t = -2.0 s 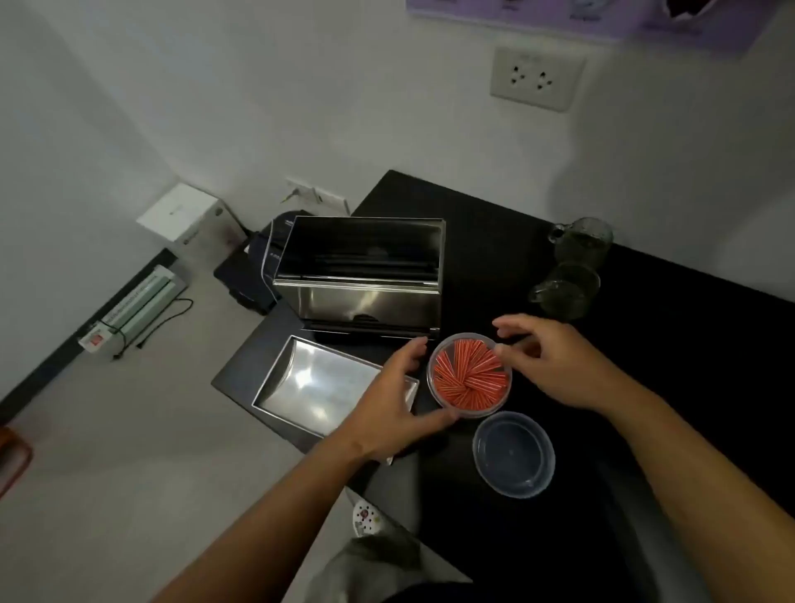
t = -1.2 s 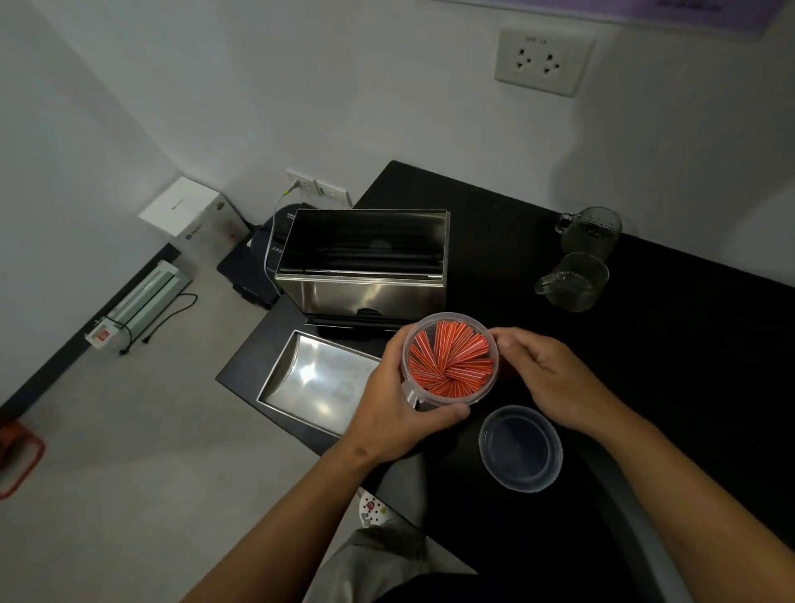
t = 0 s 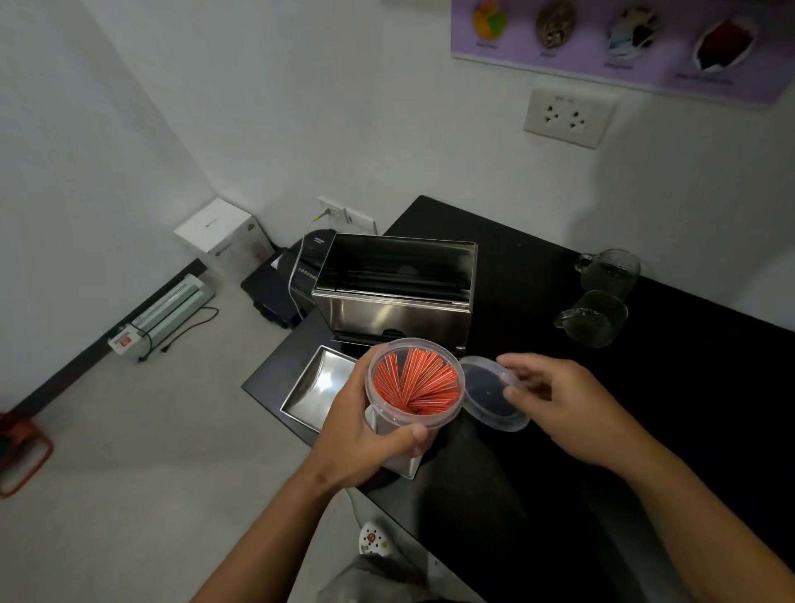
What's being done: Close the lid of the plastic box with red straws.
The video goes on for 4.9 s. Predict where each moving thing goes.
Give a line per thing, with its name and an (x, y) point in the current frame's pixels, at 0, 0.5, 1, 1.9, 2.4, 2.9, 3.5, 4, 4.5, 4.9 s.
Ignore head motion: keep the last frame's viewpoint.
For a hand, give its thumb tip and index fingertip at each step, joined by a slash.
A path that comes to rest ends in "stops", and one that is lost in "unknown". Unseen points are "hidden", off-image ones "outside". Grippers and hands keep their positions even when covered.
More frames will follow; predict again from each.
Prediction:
clear plastic tub of red straws: (412, 390) (405, 392) (401, 398) (392, 406) (393, 403) (390, 387) (381, 384) (378, 368) (371, 359) (372, 367)
round clear plastic lid: (493, 393) (443, 364) (426, 360) (403, 365) (404, 361) (402, 347) (394, 343) (395, 331) (372, 313) (353, 326)
left hand: (430, 419)/(399, 339) (422, 401)/(399, 328) (405, 383)/(394, 332) (381, 331)/(422, 351) (371, 335)/(417, 349) (351, 334)/(405, 333) (341, 327)/(401, 345) (327, 315)/(386, 345) (308, 317)/(374, 316) (361, 324)/(337, 298)
right hand: (504, 389)/(495, 352) (443, 404)/(431, 371) (421, 419)/(420, 349) (409, 408)/(396, 347) (414, 393)/(395, 347) (412, 380)/(400, 331) (377, 364)/(378, 306) (382, 343)/(381, 291) (394, 328)/(406, 281) (406, 304)/(393, 285)

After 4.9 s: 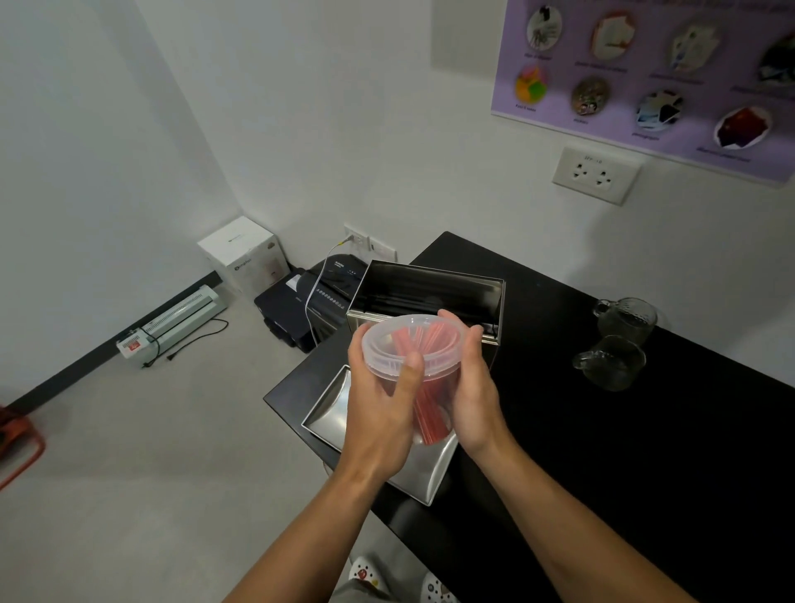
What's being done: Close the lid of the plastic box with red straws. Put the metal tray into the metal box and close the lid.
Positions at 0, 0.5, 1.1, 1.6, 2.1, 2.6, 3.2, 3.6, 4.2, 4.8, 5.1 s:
clear plastic tub of red straws: (421, 384) (413, 381) (402, 381) (396, 399) (419, 381) (459, 410) (554, 448) stops
round clear plastic lid: (414, 343) (408, 341) (400, 338) (395, 362) (423, 356) (462, 393) (560, 440) stops
tray-shaped steel lid: (381, 434) (381, 434) (381, 434) (381, 434) (381, 434) (381, 434) (381, 434) (381, 434) (382, 430) (374, 430) (363, 424)
left hand: (419, 343)/(389, 317) (386, 344)/(371, 315) (366, 340)/(365, 311) (358, 351)/(375, 324) (379, 356)/(394, 333) (416, 388)/(438, 379) (520, 429)/(530, 415) (490, 418)/(488, 403) (341, 421)/(326, 435) (336, 446)/(321, 435) (320, 409)/(290, 392)
right hand: (459, 328)/(436, 310) (449, 333)/(442, 307) (438, 328)/(420, 321) (424, 329)/(413, 372) (450, 330)/(433, 350) (487, 374)/(473, 376) (585, 423)/(578, 413) (579, 405)/(584, 390) (414, 400)/(418, 385) (417, 404)/(409, 397) (409, 407)/(396, 407)

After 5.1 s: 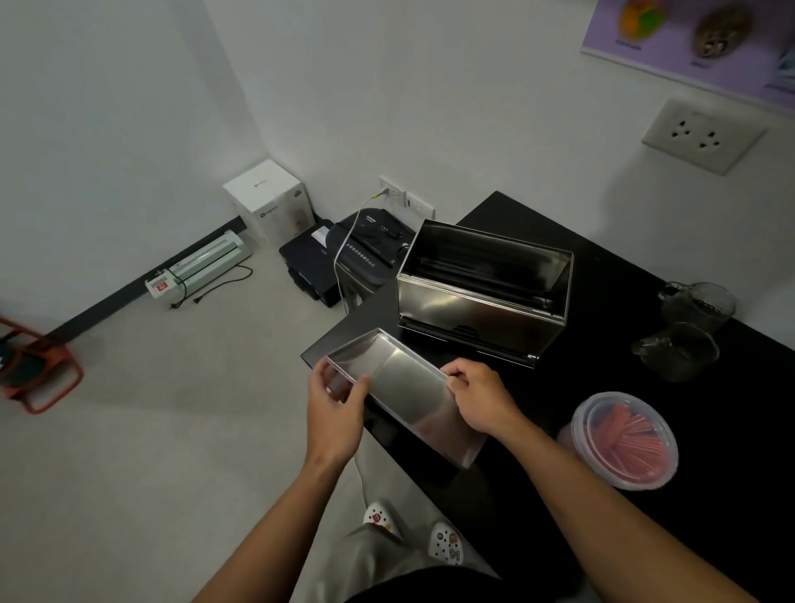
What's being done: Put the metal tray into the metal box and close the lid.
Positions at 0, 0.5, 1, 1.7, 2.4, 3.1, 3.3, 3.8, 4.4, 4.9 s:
tray-shaped steel lid: (407, 395) (410, 350) (452, 317) (472, 253) (482, 250) (490, 253) (490, 257) (497, 259) (490, 261) (490, 263)
left hand: (363, 376)/(331, 356) (368, 312)/(342, 297) (381, 266)/(384, 294) (427, 238)/(419, 230) (441, 234)/(429, 228) (465, 247)/(438, 217) (465, 249)/(441, 219) (463, 257)/(450, 230) (491, 321)/(518, 274) (493, 318)/(520, 282)
right hand: (452, 380)/(438, 379) (440, 345)/(425, 362) (509, 321)/(528, 284) (525, 236)/(558, 222) (524, 241)/(554, 232) (533, 252)/(557, 228) (534, 260)/(558, 235) (547, 279)/(561, 243) (552, 328)/(562, 261) (553, 331)/(556, 274)

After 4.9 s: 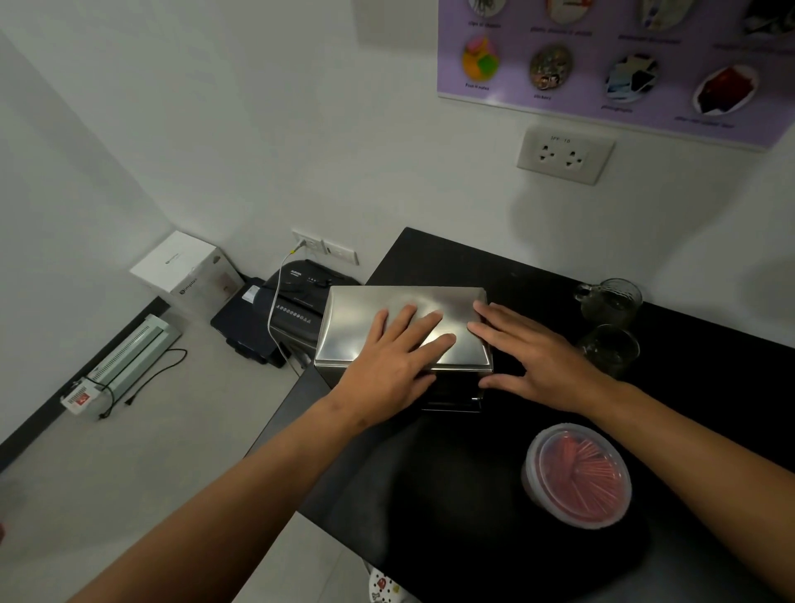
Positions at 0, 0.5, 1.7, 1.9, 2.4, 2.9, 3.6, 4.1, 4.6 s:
tray-shaped steel lid: (404, 327) (403, 326) (406, 326) (407, 327) (396, 325) (405, 325) (406, 317) (422, 281) (443, 235)
stainless steel dispenser box: (412, 377) (412, 377) (412, 377) (412, 377) (412, 377) (400, 377) (401, 358) (409, 321) (429, 277)
left hand: (424, 378)/(440, 335) (443, 371)/(459, 347) (317, 344)/(327, 327) (317, 342)/(324, 326) (336, 355)/(322, 327) (343, 349)/(324, 320) (348, 327)/(326, 298) (369, 279)/(356, 255) (392, 232)/(380, 214)
right hand: (483, 381)/(471, 319) (486, 375)/(478, 339) (347, 319)/(348, 312) (345, 321)/(349, 317) (427, 344)/(433, 298) (448, 353)/(488, 308) (432, 353)/(488, 290) (437, 314)/(502, 264) (452, 262)/(513, 229)

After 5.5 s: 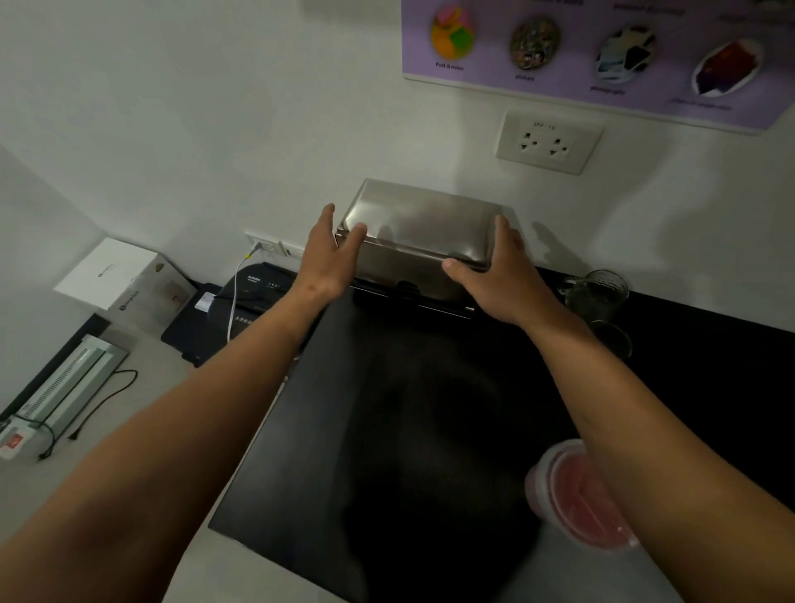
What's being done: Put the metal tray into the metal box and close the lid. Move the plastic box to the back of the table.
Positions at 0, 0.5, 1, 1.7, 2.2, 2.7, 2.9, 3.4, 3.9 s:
clear plastic tub of red straws: (579, 495) (579, 495) (579, 495) (572, 484) (529, 411) (519, 345) (523, 320) (532, 290) (534, 284)
round clear plastic lid: (593, 494) (593, 494) (593, 494) (586, 485) (538, 403) (526, 332) (532, 305) (538, 273) (541, 266)
left hand: (361, 224)/(330, 203) (451, 419)/(452, 381) (580, 548)/(541, 457) (589, 534)/(580, 471) (532, 442)/(523, 390) (513, 362)/(497, 318) (512, 333)/(505, 300) (530, 301)/(518, 277) (532, 290)/(520, 271)
right hand: (446, 259)/(503, 213) (553, 417)/(548, 353) (624, 549)/(614, 457) (604, 542)/(619, 461) (558, 449)/(564, 372) (537, 368)/(543, 316) (545, 342)/(548, 300) (552, 304)/(555, 263) (551, 296)/(556, 254)

